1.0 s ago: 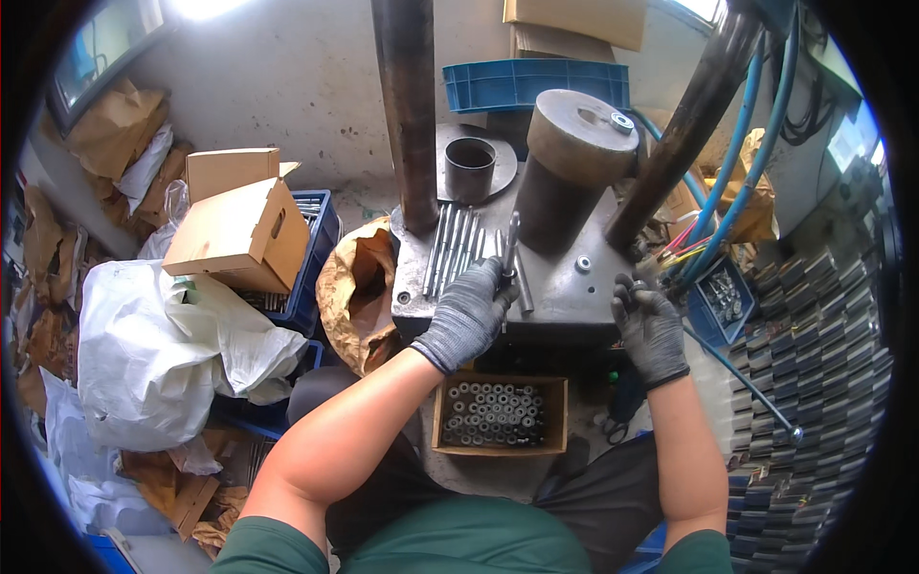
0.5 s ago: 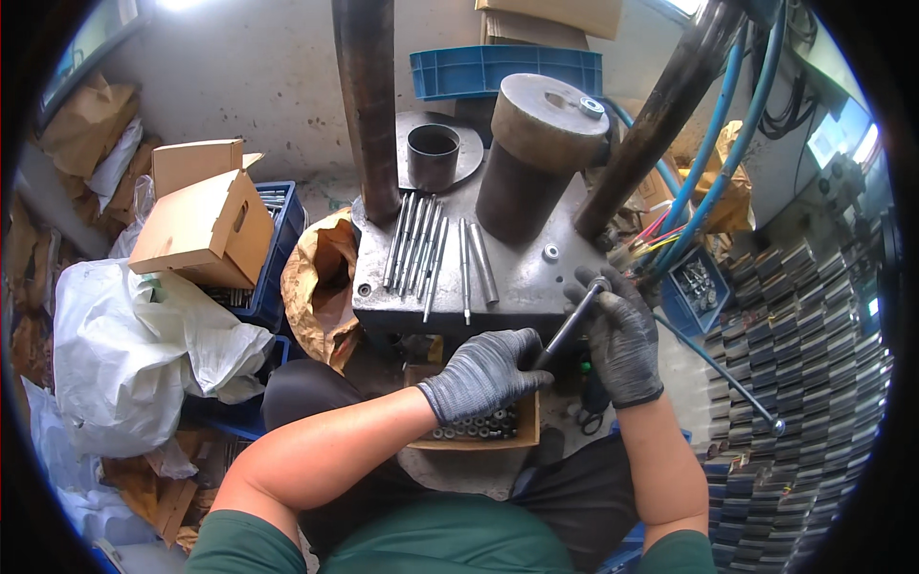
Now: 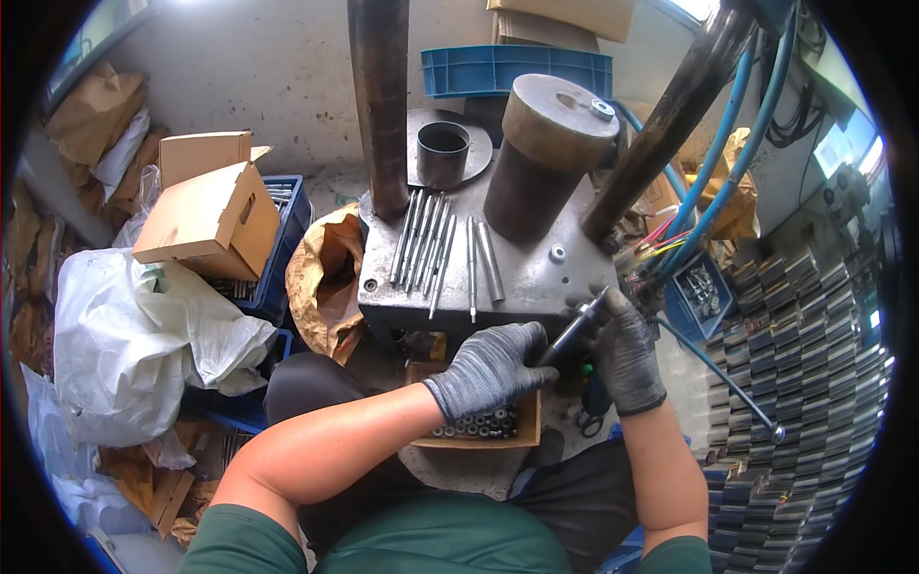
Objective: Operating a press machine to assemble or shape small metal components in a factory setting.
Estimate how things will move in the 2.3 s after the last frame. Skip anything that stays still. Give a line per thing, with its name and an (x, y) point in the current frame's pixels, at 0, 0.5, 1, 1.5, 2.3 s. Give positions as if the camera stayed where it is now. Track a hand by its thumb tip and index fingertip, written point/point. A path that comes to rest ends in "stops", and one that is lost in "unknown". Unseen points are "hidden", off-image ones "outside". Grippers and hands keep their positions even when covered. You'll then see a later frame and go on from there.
steel rod with thin tip: (570, 331) (567, 331) (553, 335) (605, 284) hidden
small metal ring: (587, 310) (575, 315) (552, 332) hidden hidden
left hand: (553, 371)/(531, 353) (551, 365)/(537, 346) (548, 355)/(554, 345) (531, 350)/(531, 332) (471, 417)/(479, 393)
right hand: (607, 296)/(592, 284) (574, 311)/(552, 309) (560, 315)/(539, 325) (601, 278)/(597, 271) (671, 455)/(661, 457)

